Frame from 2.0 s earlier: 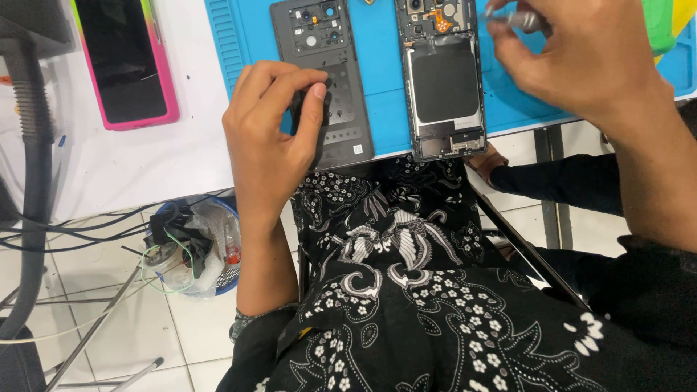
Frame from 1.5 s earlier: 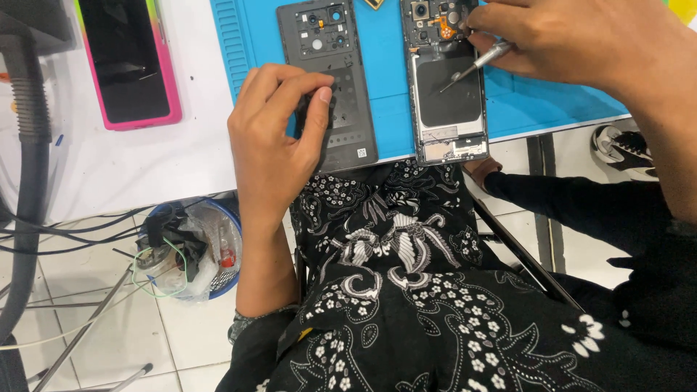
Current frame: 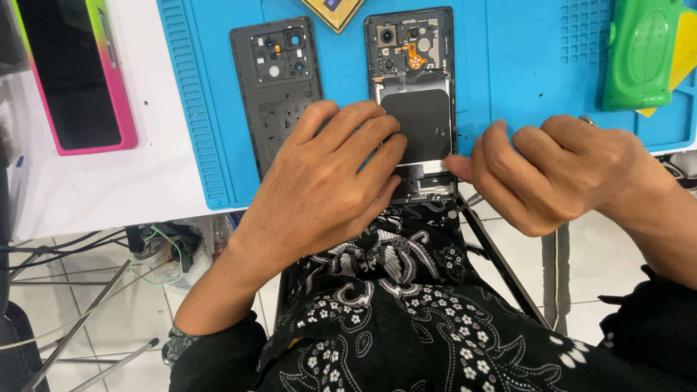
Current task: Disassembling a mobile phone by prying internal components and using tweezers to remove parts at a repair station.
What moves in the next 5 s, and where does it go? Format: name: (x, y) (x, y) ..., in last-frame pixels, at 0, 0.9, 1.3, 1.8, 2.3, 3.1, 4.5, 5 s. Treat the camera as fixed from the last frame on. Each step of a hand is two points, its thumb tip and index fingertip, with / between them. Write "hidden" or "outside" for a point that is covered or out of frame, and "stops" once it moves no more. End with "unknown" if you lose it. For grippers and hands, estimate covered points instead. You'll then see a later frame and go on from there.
silver precision screwdriver: (477, 197) (483, 184) (478, 184) (473, 188) (479, 193) (470, 206) (462, 202) (476, 206)
left hand: (398, 169)/(395, 142) (394, 171)/(391, 146) (395, 171)/(392, 147) (398, 171)/(391, 149) (398, 172)/(392, 149) (399, 175)/(391, 153) (401, 175)/(381, 160) (440, 138)/(421, 176)
right hand: (439, 168)/(495, 142) (442, 160)/(512, 125) (445, 164)/(514, 127) (444, 162)/(517, 142) (457, 164)/(485, 132) (463, 150)/(445, 144) (448, 160)/(453, 145) (451, 156)/(469, 143)

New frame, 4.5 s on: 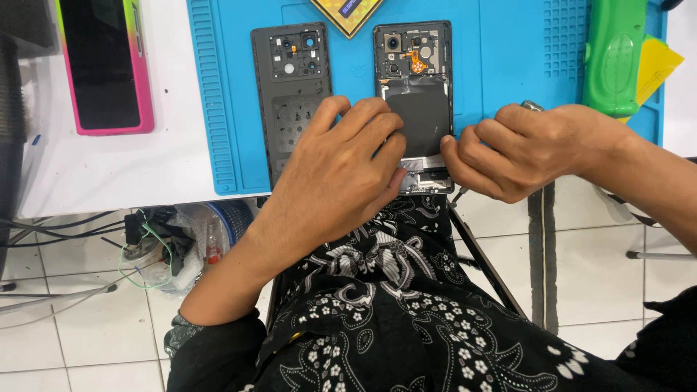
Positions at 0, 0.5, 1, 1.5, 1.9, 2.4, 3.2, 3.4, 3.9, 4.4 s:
silver precision screwdriver: (461, 193) (473, 198) (485, 203) (486, 203) (485, 203) (492, 204) (472, 183) (473, 183) (485, 189) (489, 189)
black graphite sheet with attached board cover: (419, 123) (421, 112) (427, 110) (427, 106) (427, 105) (428, 104) (422, 116) (423, 115) (429, 111) (449, 90)
left hand: (406, 164)/(389, 148) (444, 129)/(425, 163) (449, 134)/(434, 164) (458, 135)/(436, 158) (459, 135)/(435, 159) (459, 135)/(433, 154) (433, 143)/(415, 142) (422, 136)/(416, 153) (427, 131)/(416, 162) (448, 96)/(436, 120)
right hand: (449, 154)/(453, 140) (452, 149)/(468, 139) (469, 168)/(455, 148) (470, 163)/(457, 146) (472, 161)/(458, 147) (481, 156)/(459, 147) (468, 132)/(451, 128) (465, 132)/(452, 128) (453, 153)/(482, 149) (460, 148)/(471, 140)

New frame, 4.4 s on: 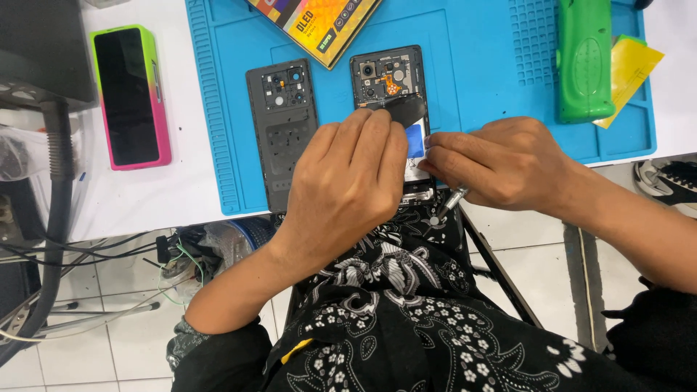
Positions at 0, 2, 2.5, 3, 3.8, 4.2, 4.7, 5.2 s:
silver precision screwdriver: (455, 198) (446, 79) stops
black graphite sheet with attached board cover: (403, 111) (382, 126) (373, 117) (376, 120) stops
left hand: (388, 119)/(386, 139) (368, 139)/(378, 124) (367, 130)/(371, 126) (371, 131)/(373, 129) (373, 134)/(374, 130) (370, 133)/(373, 131) stops
right hand: (423, 162)/(435, 154) outside outside (405, 24)/(407, 0) (398, 25)/(403, 7) (388, 38)/(391, 37) (386, 33)/(396, 24) (402, 27)/(408, 9)

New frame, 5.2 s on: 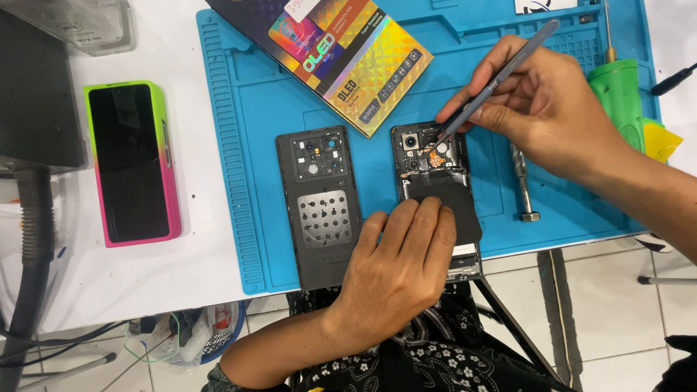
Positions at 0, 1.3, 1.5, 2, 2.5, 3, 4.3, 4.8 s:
dark metal tweezers: (497, 83) (603, 96) (622, 155) (544, 116) (544, 149) stops
black graphite sheet with attached board cover: (449, 207) (455, 208) (459, 204) (458, 208) (457, 200) (465, 181) (461, 189) (463, 187)
left hand: (439, 219)/(443, 214) (446, 218)/(448, 223) (448, 214)/(451, 219) (439, 221)/(448, 228) (446, 217)/(449, 217) (429, 175)/(432, 198) (420, 189)/(427, 210) (422, 192)/(431, 207)
right hand: (468, 107)/(478, 91) (574, 114)/(588, 84) (604, 153)/(626, 137) (554, 142)/(561, 115) (492, 202)/(478, 174) (485, 162)/(464, 155) (479, 184)/(486, 230) (481, 186)/(483, 228)

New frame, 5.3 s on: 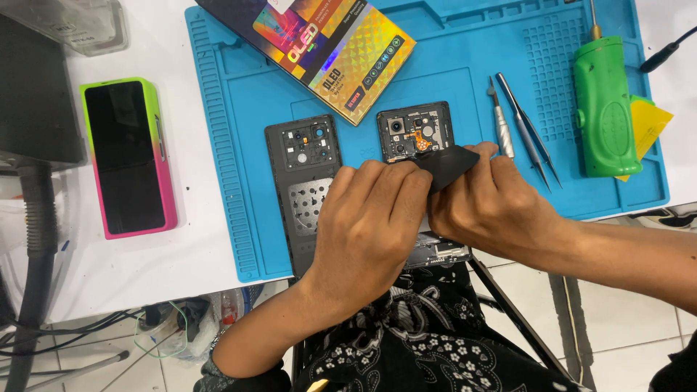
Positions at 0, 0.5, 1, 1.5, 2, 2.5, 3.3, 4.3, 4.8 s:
black graphite sheet with attached board cover: (444, 168) (444, 168) (446, 167) (447, 166) (444, 169) (444, 174) (431, 185) (427, 200) (420, 196)
left hand: (406, 178)/(419, 182) (409, 178)/(419, 185) (411, 181)/(423, 184) (412, 182)/(422, 182) (414, 184)/(422, 183) (419, 185)/(422, 186) (403, 193)/(417, 203) (404, 200)/(410, 217) (402, 201)/(411, 217)
right hand: (463, 173)/(468, 198) (456, 178)/(467, 189) (461, 175)/(468, 195) (462, 171)/(471, 188) (464, 162)/(467, 213) (474, 164)/(511, 180) (420, 107)/(446, 117) (320, 177)/(328, 172) (311, 168)/(315, 165)

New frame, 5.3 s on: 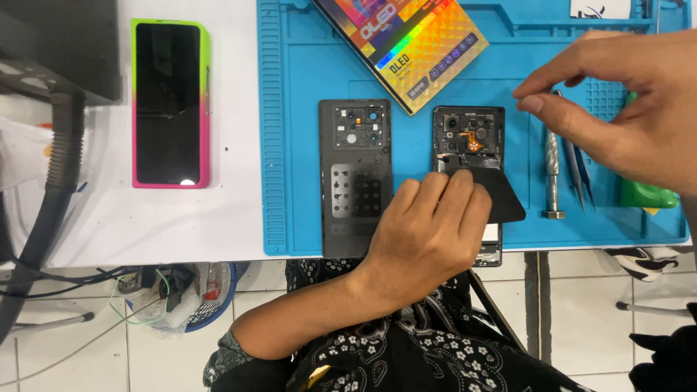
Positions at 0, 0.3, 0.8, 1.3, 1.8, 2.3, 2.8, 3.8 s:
black graphite sheet with attached board cover: (492, 194) (507, 178) (505, 180) (501, 184) (498, 184) (498, 182) (501, 183) (526, 139)
left hand: (462, 183)/(463, 204) (476, 179)/(480, 184) (473, 188)/(484, 183) (480, 191)/(483, 195) (477, 194)/(483, 195) (478, 197)/(482, 191) (475, 192)/(484, 192) (490, 151)/(500, 152)
right hand: (523, 102)/(520, 95) (519, 170)/(507, 135) (511, 143)/(492, 125) (500, 138)/(501, 139) (527, 157)/(536, 110) (506, 159)/(524, 119) (515, 144)/(497, 111) (533, 117)/(531, 102)

